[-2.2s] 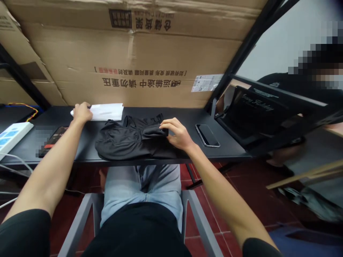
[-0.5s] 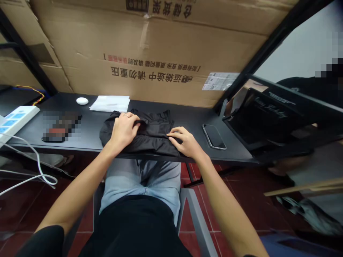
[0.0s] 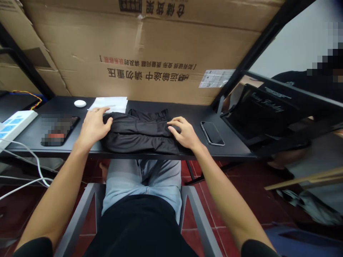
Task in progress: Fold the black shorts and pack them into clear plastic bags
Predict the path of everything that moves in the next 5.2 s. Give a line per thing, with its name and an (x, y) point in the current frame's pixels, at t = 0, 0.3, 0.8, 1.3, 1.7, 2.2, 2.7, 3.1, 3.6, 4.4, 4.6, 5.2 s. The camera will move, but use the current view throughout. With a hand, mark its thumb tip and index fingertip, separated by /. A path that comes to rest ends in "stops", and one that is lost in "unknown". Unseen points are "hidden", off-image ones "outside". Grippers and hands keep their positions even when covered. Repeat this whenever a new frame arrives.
black shorts: (139, 126) (140, 125) (139, 124) (145, 139) (147, 137) (144, 134) stops
right hand: (169, 128)/(166, 125) (169, 124)/(166, 121) (170, 121)/(169, 122) (172, 152)/(167, 145) (174, 152)/(170, 151) (170, 114)/(168, 116) (163, 121)/(162, 114) (162, 144)/(160, 131) stops

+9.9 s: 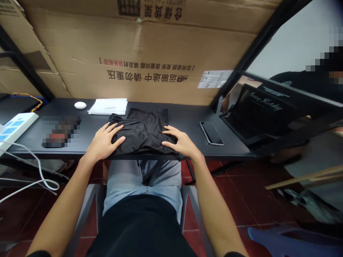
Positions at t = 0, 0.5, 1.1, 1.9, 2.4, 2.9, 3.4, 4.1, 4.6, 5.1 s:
black shorts: (143, 133) (143, 133) (144, 134) (143, 138) (141, 135) (136, 126) (128, 125) (139, 126) (144, 125) (156, 126)
left hand: (124, 137)/(123, 125) (124, 137)/(123, 125) (133, 110)/(135, 107) (113, 155)/(116, 148) (105, 135)/(105, 134) (112, 119)/(104, 121) (108, 123)/(100, 122) (134, 114)/(127, 121) (137, 119)/(131, 120) (157, 114)/(153, 116)
right hand: (162, 142)/(161, 134) (162, 142)/(161, 134) (162, 110)/(162, 109) (172, 155)/(169, 147) (175, 137)/(175, 140) (165, 128)/(162, 129) (138, 135)/(128, 130) (157, 127)/(152, 126) (145, 137)/(138, 132) (168, 132)/(161, 125)

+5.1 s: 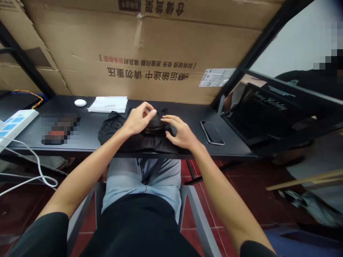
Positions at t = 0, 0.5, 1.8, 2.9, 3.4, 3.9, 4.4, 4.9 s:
black shorts: (155, 124) (155, 123) (157, 123) (144, 137) (146, 135) (143, 129) (142, 126) (143, 125)
frosted clear plastic bag: (109, 104) (109, 104) (113, 104) (147, 120) (148, 119) (142, 116) (143, 116) (143, 119)
left hand: (156, 112)/(152, 114) (156, 125)/(151, 124) (109, 101)/(107, 101) (138, 132)/(139, 133) (135, 123)/(136, 127) (137, 124)/(139, 118) (138, 122)/(141, 116) (138, 126)/(139, 115)
right hand: (167, 131)/(161, 123) (164, 134)/(157, 132) (168, 129)/(153, 116) (152, 139)/(141, 136) (157, 138)/(146, 132) (153, 130)/(145, 121) (145, 127)/(143, 119) (147, 129)/(147, 128)

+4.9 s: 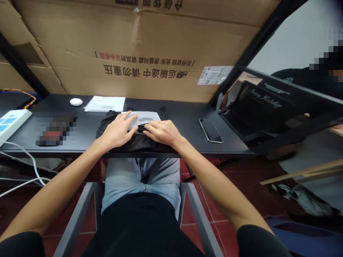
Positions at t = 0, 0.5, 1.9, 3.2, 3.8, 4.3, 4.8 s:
black shorts: (142, 125) (140, 124) (141, 120) (182, 105) stops
frosted clear plastic bag: (142, 119) (140, 121) (139, 119) (181, 103) (183, 104) stops
black shorts: (137, 141) (137, 141) (137, 141) (137, 141) (142, 131) stops
left hand: (136, 125)/(137, 114) (126, 128)/(120, 135) (123, 122)/(117, 128) (134, 127)/(135, 122) (134, 109)/(131, 105) (130, 110)/(132, 108) (121, 142)/(122, 134)
right hand: (146, 129)/(146, 127) (144, 133)/(142, 136) (151, 128)/(155, 131) (180, 114)/(178, 107) (162, 107)/(160, 104) (168, 111)/(166, 110) (171, 139)/(168, 135)

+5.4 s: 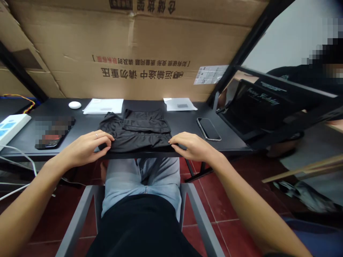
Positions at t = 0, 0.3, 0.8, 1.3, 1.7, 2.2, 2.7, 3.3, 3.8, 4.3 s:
black shorts: (139, 133) (140, 133) (139, 122) (136, 123) (130, 125) (143, 122) (141, 125) (148, 126) (144, 126) (144, 123)
left hand: (108, 147)/(109, 148) (117, 150)/(118, 150) (119, 113)/(120, 112) (105, 132)/(109, 124) (100, 130)/(105, 127) (140, 119)/(151, 113) (135, 127)/(124, 134) (150, 126)/(145, 125) (145, 126)/(131, 131) unknown
right hand: (173, 145)/(169, 146) (173, 140)/(171, 140) (170, 117)/(170, 118) (162, 126)/(160, 126) (133, 134)/(126, 130) (152, 124)/(147, 125) (154, 134)/(144, 133) (153, 134)/(148, 135) (156, 134)/(149, 132) (153, 133)/(148, 126)

